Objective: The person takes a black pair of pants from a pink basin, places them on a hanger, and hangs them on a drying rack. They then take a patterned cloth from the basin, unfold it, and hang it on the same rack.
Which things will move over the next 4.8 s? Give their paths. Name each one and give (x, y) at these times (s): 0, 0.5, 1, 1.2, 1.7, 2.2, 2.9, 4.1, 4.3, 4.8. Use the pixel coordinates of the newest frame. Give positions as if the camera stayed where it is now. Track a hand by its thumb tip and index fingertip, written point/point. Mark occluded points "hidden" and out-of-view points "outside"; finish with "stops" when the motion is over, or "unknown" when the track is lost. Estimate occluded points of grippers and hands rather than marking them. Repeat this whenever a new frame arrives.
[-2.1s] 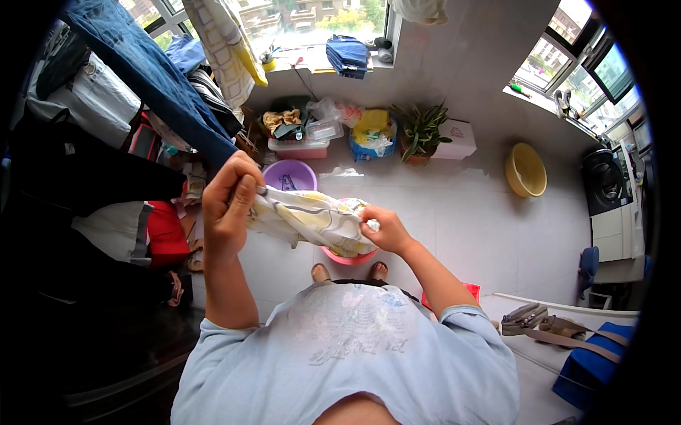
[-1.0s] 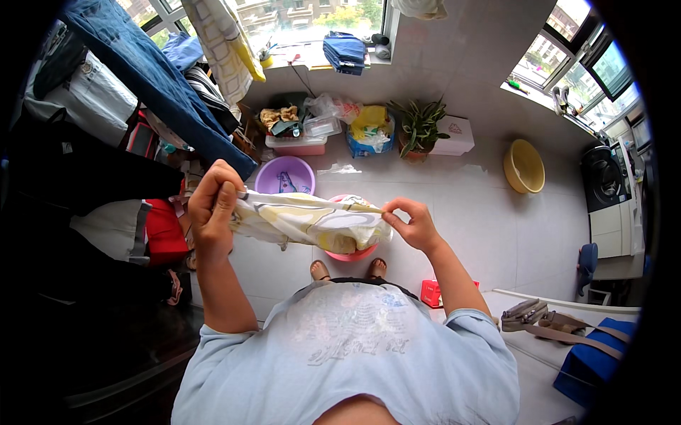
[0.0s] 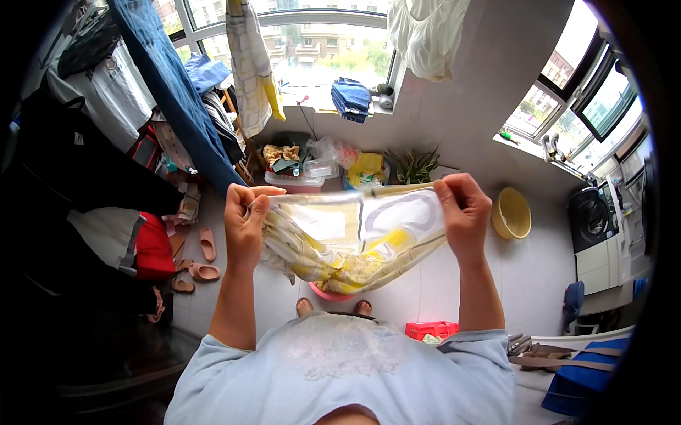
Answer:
white and yellow patterned cloth: (351, 239) (368, 246) (362, 252) (359, 256) (340, 270) (339, 266) (337, 261) (377, 242) (371, 242) (355, 260)
left hand: (265, 193)/(255, 203) (320, 226)/(309, 212) (329, 222)/(324, 207) (341, 232)/(340, 222) (342, 221)/(342, 219) (321, 238)/(316, 241) (293, 208)/(277, 214) (337, 225)/(332, 215) (337, 222)/(331, 218) (358, 220)/(355, 211)
right hand: (439, 184)/(441, 190) (436, 180)/(438, 185) (407, 198)/(412, 202) (388, 210)/(393, 212) (346, 225)/(353, 221) (358, 244)/(362, 255) (357, 281)/(357, 276) (436, 184)/(438, 186) (422, 191)/(425, 192) (363, 222)/(371, 219)

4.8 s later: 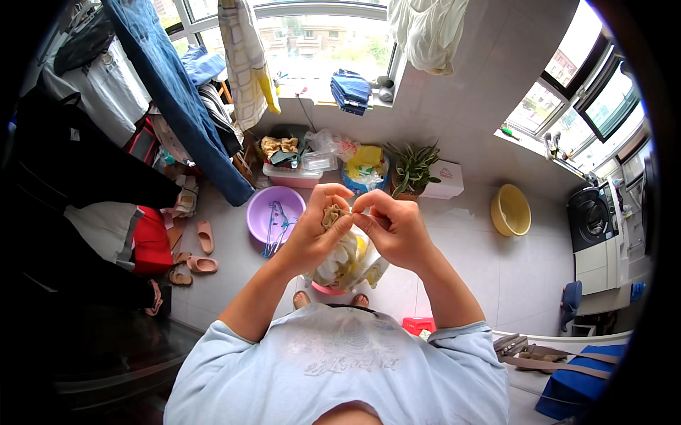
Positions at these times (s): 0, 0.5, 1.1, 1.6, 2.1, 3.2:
white and yellow patterned cloth: (347, 258) (335, 242) (356, 234) (364, 241) (348, 262) (343, 241)
left hand: (351, 217)/(348, 208) (288, 190)/(289, 199) (315, 201)/(293, 209) (327, 219)/(323, 216) (352, 221)/(346, 208) (305, 198)/(308, 197)
right hand: (356, 219)/(364, 216) (397, 240)/(401, 237) (417, 215)/(415, 209) (419, 183)/(422, 183) (355, 216)/(362, 212) (417, 222)/(427, 218)

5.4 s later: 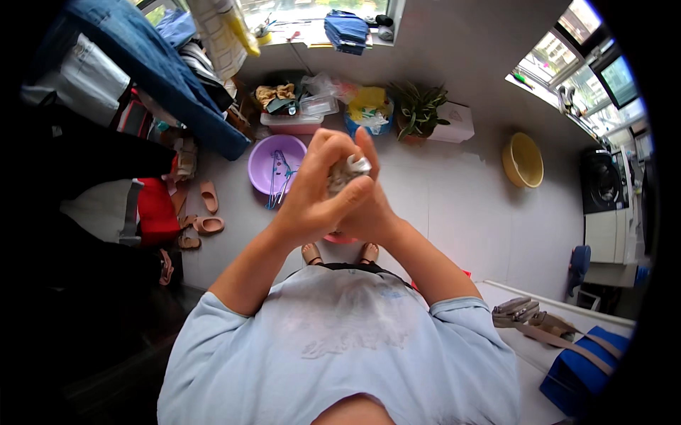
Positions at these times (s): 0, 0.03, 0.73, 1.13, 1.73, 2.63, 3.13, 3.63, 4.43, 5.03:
white and yellow patterned cloth: (347, 173) (350, 172) (330, 198) (351, 192) (338, 183) (334, 115) (305, 124) (260, 130) (230, 153) (273, 142)
left hand: (363, 187)/(355, 164) (369, 190)/(362, 161) (198, 173)/(226, 157) (225, 183)/(245, 183) (284, 212)/(285, 120) unknown
right hand: (316, 208)/(361, 134) (318, 207)/(363, 133) (352, 170)/(349, 134) (402, 150)/(414, 129) (380, 94)/(400, 65) (382, 11)/(333, 5) (346, 182)/(322, 181) (338, 243)/(309, 226) (321, 146)/(318, 125) (328, 123)/(335, 100)

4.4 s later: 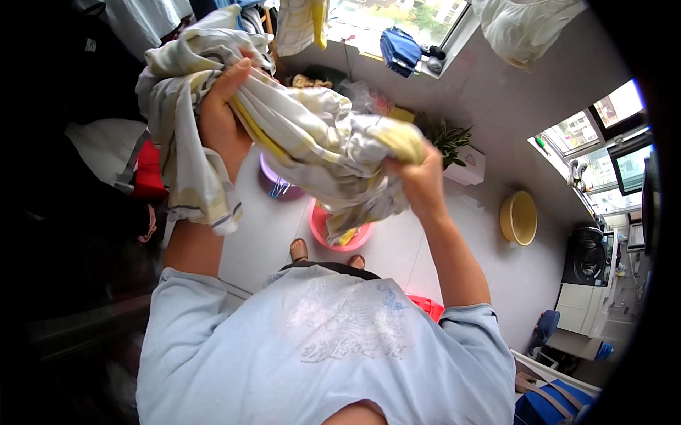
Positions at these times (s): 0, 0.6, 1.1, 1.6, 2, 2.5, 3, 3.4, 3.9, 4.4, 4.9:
white and yellow patterned cloth: (303, 133) (347, 138) (387, 112) (322, 174) (344, 162) (390, 151) (400, 110) (383, 68) (386, 87) (376, 138) (365, 85)
left hand: (241, 60)/(252, 57) (306, 139)/(304, 123) (249, 111)/(302, 98) (286, 62)/(323, 55) (294, 88)/(340, 68) (371, 2)/(398, 31) unknown
right hand: (386, 157)/(388, 137) (402, 139)/(410, 119) (468, 88)/(458, 72) (268, 50)/outside (295, 55)/(329, 22) (449, 106)/(390, 81) (442, 185)/(386, 152) (383, 165)/(386, 144) (477, 155)/(469, 119) (474, 99)/(440, 60) (449, 119)/(430, 75)

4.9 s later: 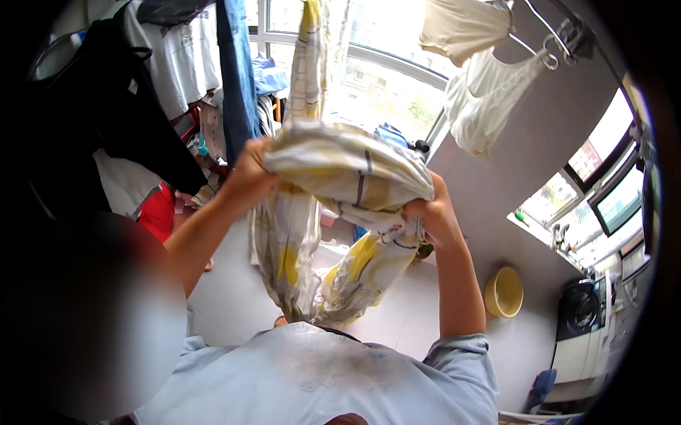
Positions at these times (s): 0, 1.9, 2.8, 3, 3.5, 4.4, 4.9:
white and yellow patterned cloth: (346, 186) (302, 222) (323, 207) (338, 193) (291, 188) (212, 160) (45, 85)
right hand: (404, 209)/(393, 177) (354, 262)/(357, 243) (415, 234)/(424, 208) (414, 224)/(426, 199) (396, 231)/(397, 205) (382, 179)/(409, 151) (387, 121)/(439, 65)

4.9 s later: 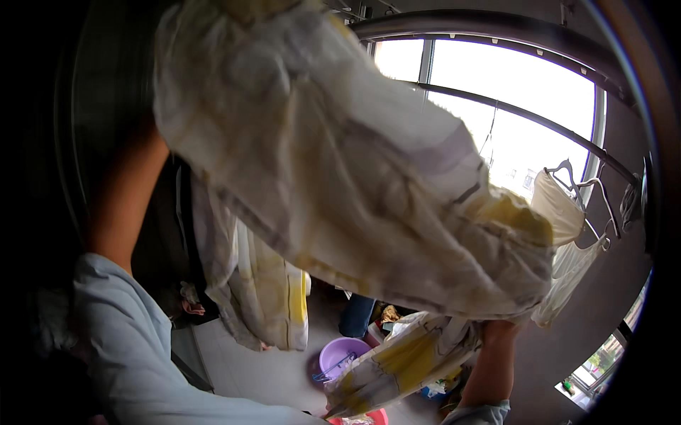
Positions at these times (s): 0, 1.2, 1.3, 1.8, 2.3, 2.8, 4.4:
white and yellow patterned cloth: (346, 186) (417, 132) (424, 138) (418, 174) (351, 133) (446, 101) (385, 200)
left hand: (220, 57)/(209, 27) (382, 40)/(400, 33) (356, 13)/(368, 8) (282, 251)/(245, 165) (249, 142)/(265, 131) outside (380, 113)/(429, 87)
right hand: (496, 298)/(527, 266) (582, 74)/(592, 60) (579, 67)/(588, 55) (598, 45)/(602, 52) unknown

